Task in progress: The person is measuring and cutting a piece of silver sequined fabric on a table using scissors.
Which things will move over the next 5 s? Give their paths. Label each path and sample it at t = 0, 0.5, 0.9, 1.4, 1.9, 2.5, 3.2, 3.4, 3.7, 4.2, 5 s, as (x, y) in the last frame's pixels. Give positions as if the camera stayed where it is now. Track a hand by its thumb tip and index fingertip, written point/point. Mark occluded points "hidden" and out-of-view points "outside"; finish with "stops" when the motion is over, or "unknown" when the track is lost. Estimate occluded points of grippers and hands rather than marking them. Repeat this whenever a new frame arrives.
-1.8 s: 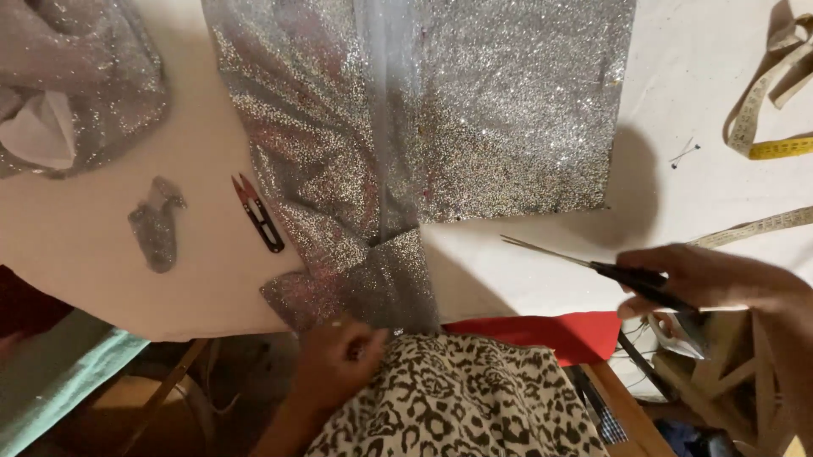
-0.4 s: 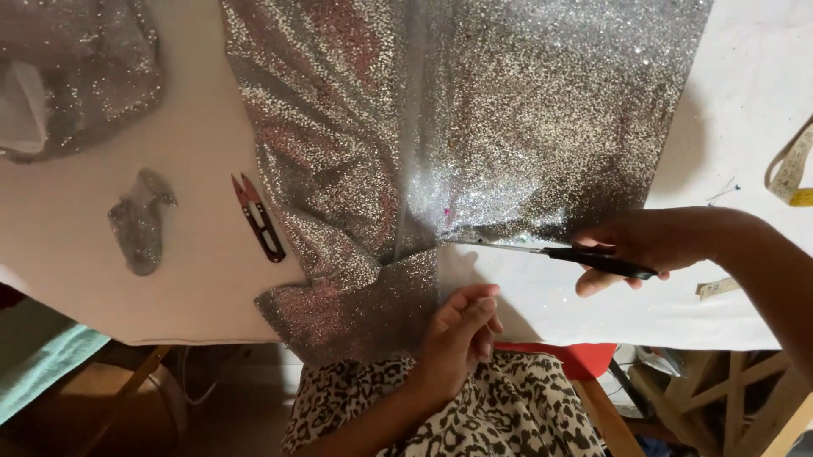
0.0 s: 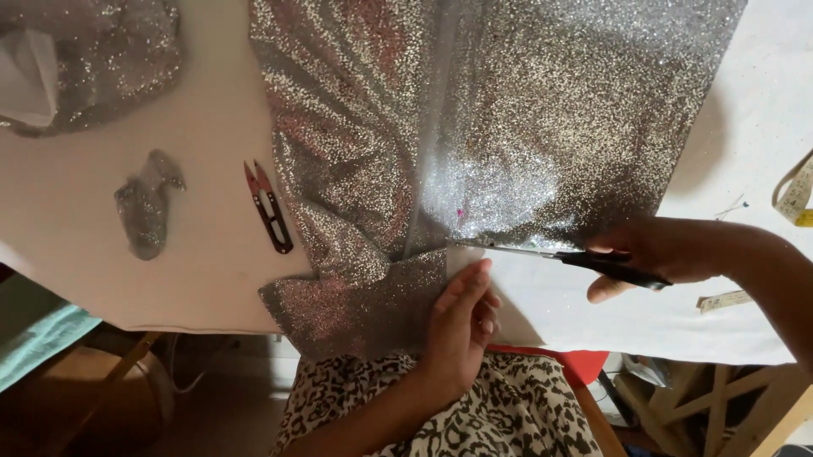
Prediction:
black-handled scissors: (567, 258) (570, 262) (589, 268) (564, 263) (549, 260) (554, 256) (536, 253) (535, 252) (537, 252) (528, 252) (527, 309)
irregular silver sequined fabric piece: (353, 171) (348, 170) (346, 170) (345, 169) (345, 172) (348, 174) (346, 176) (345, 175) (346, 175) (345, 173) (350, 154)
left hand: (489, 279)/(493, 273) (477, 263)/(481, 260) (470, 256)/(469, 268) (471, 254)/(473, 263) (472, 252)/(473, 257) (471, 253)/(470, 263) (469, 254)/(468, 261) (471, 254)/(469, 260) (469, 254)/(468, 258) (471, 253)/(468, 259) (477, 322)/(469, 305)
right hand: (591, 299)/(575, 269) (594, 306)/(608, 291) (620, 322)/(634, 303) (599, 314)/(599, 293) (577, 308)/(597, 291) (579, 302)/(598, 289) (564, 302)/(584, 282) (560, 297)/(574, 285) (562, 296)/(581, 284) (553, 296)/(574, 280) (534, 352)/(524, 331)

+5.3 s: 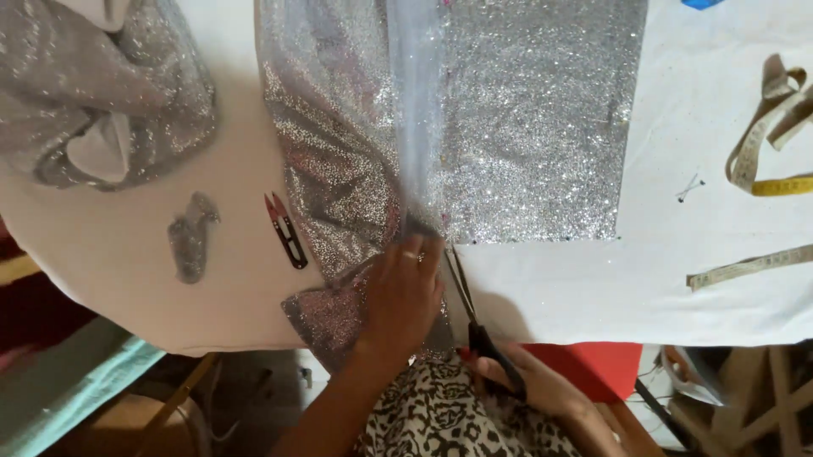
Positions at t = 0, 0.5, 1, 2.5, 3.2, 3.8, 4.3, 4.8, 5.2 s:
black-handled scissors: (474, 325) (457, 325) (443, 297) (443, 282) (443, 269) (441, 254) (440, 241) (442, 226) (441, 214)
irregular silver sequined fabric piece: (346, 184) (338, 178) (336, 170) (334, 164) (334, 160) (332, 155) (332, 150) (333, 144) (333, 141)
sheer pale tulle piece: (417, 112) (417, 111) (421, 113) (418, 108) (418, 105) (416, 101) (415, 96) (417, 90) (415, 86)
left hand: (439, 273)/(438, 235) (429, 256)/(429, 243) (430, 256)/(430, 251) (427, 256)/(427, 252) (427, 255)/(426, 253) (426, 255)/(426, 252) (425, 255)/(426, 251) (425, 254)/(426, 252) (431, 249)/(422, 252)
right hand: (477, 362)/(476, 381) (446, 363)/(445, 375) (427, 327)/(422, 328) (426, 312)/(424, 289) (429, 300)/(420, 282) (427, 286)/(417, 284) (425, 271)/(423, 248) (428, 254)/(429, 272) (425, 243)/(428, 255)

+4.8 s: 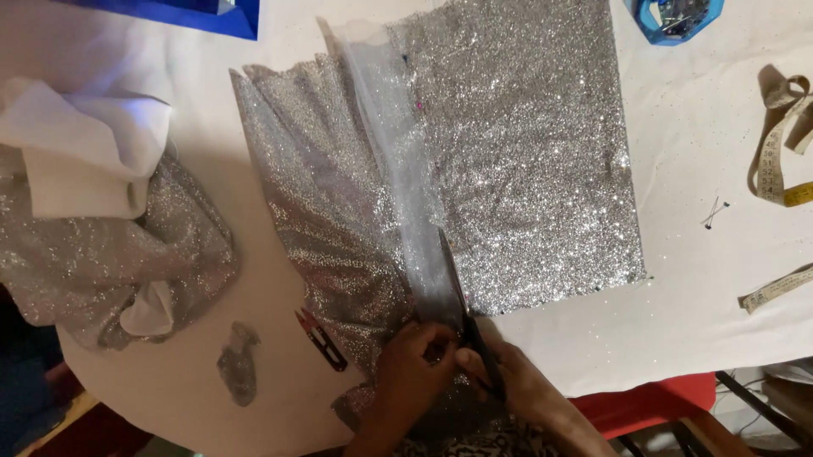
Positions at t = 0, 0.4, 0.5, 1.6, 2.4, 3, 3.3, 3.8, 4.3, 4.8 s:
black-handled scissors: (466, 316) (463, 300) (459, 297) (450, 252) (449, 239) (445, 220) (443, 210) (435, 186) (432, 168) (424, 142)
irregular silver sequined fabric piece: (346, 256) (345, 251) (345, 251) (345, 242) (343, 224) stops
sheer pale tulle piece: (412, 199) (409, 197) (409, 199) (404, 189) (407, 175) stops
left hand: (456, 346)/(456, 341) (460, 340)/(453, 340) (458, 339)/(450, 342) (450, 346)/(456, 337) (398, 176)/(387, 135) (382, 176)/(381, 139) (382, 177)/(379, 138) (373, 194)/(381, 145) (377, 188)/(381, 148) (377, 184)/(381, 145)
right hand: (458, 352)/(463, 364) (453, 340)/(460, 347) (450, 337)/(468, 357) (441, 305)/(444, 327) (452, 297)/(438, 285) (441, 279)/(441, 290) (444, 276)/(435, 273) (432, 242)/(431, 258) (419, 223)/(437, 253) (409, 198)/(425, 233)

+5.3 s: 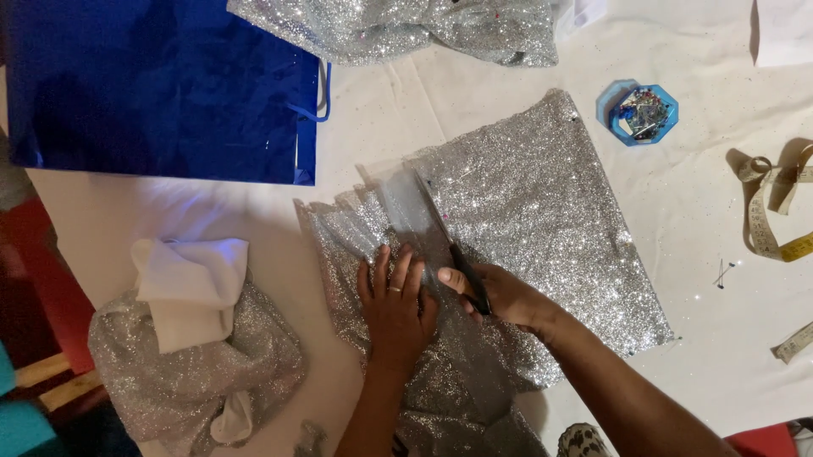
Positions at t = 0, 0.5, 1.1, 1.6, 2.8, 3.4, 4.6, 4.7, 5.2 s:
black-handled scissors: (453, 246) (447, 230) (443, 215) (650, 294) (760, 311) stops
irregular silver sequined fabric piece: (400, 336) (401, 337) (401, 337) (414, 363) (418, 423) (418, 423) (399, 415) (403, 407) (378, 380)
sheer pale tulle piece: (441, 279) (442, 278) (445, 280) (448, 291) (452, 297) (446, 349) (404, 385) (407, 383) (404, 394)
left hand: (422, 287)/(422, 258) (424, 288)/(424, 258) (425, 287)/(425, 259) (427, 299)/(429, 268) (479, 380)/(465, 377) outside/(474, 442) outside outside outside
right hand: (443, 273)/(455, 299) (441, 255)/(456, 281) (427, 236)/(450, 268) (625, 318)/(641, 303) outside/(532, 435) outside/(554, 441) outside outside (414, 390)/(374, 389)

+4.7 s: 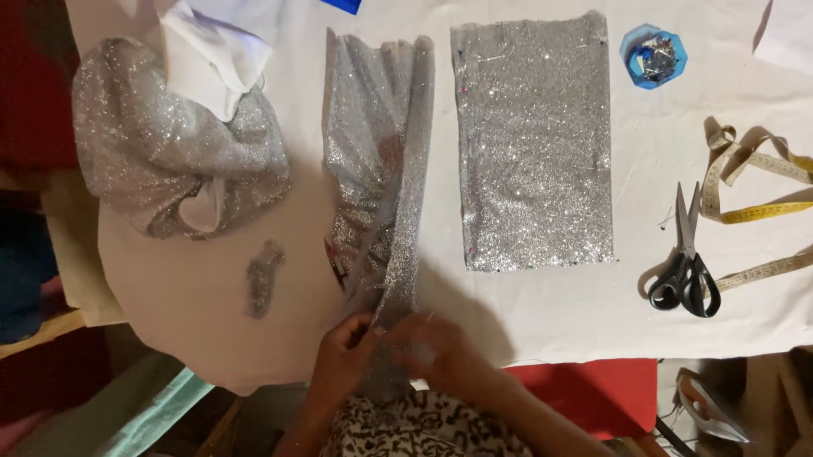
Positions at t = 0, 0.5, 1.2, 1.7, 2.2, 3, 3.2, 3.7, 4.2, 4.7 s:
black-handled scissors: (687, 258) (687, 258) (687, 258) (687, 258) (687, 258) (696, 286) (679, 334) (615, 410) (484, 409) (566, 359)
irregular silver sequined fabric piece: (384, 213) (377, 182) (389, 201) (390, 203) (405, 207) (397, 216) stops
sheer pale tulle piece: (384, 218) (382, 218) (414, 226) (412, 244) (445, 296) (453, 306) (454, 313) (441, 341) (387, 224) (356, 197)
left hand: (378, 328)/(385, 326) (394, 326)/(396, 315) (444, 346)/(439, 308) (404, 248)/(408, 234) (408, 394)/(429, 390) (460, 334)/(440, 315) (474, 359)/(473, 348) (421, 292)/(443, 290) (353, 182)/(362, 173) (303, 194)/(283, 166)
right hand: (397, 350)/(391, 332) (392, 216)/(356, 204) (426, 170)/(409, 157) (543, 439)/(533, 385) (606, 353)/(600, 324) (698, 330)/(688, 314) (679, 385)/(667, 367) outside/(587, 440) outside/(462, 435) (532, 380)/(547, 384)

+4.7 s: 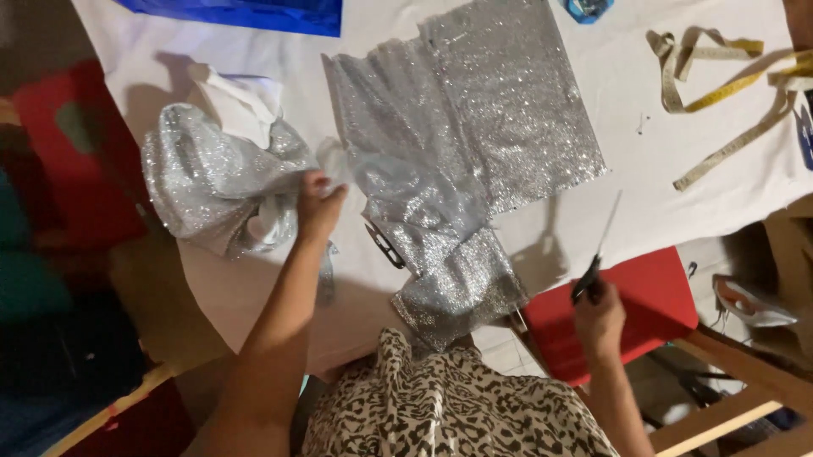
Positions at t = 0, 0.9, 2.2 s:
black-handled scissors: (597, 259) (608, 214) (608, 214)
sheer pale tulle piece: (387, 178) (389, 156) hidden
left hand: (345, 187)/(324, 170) (352, 116)/(349, 117) unknown
right hand: (574, 285)/(588, 287) (494, 284)/(495, 290) (442, 327)/(437, 329)

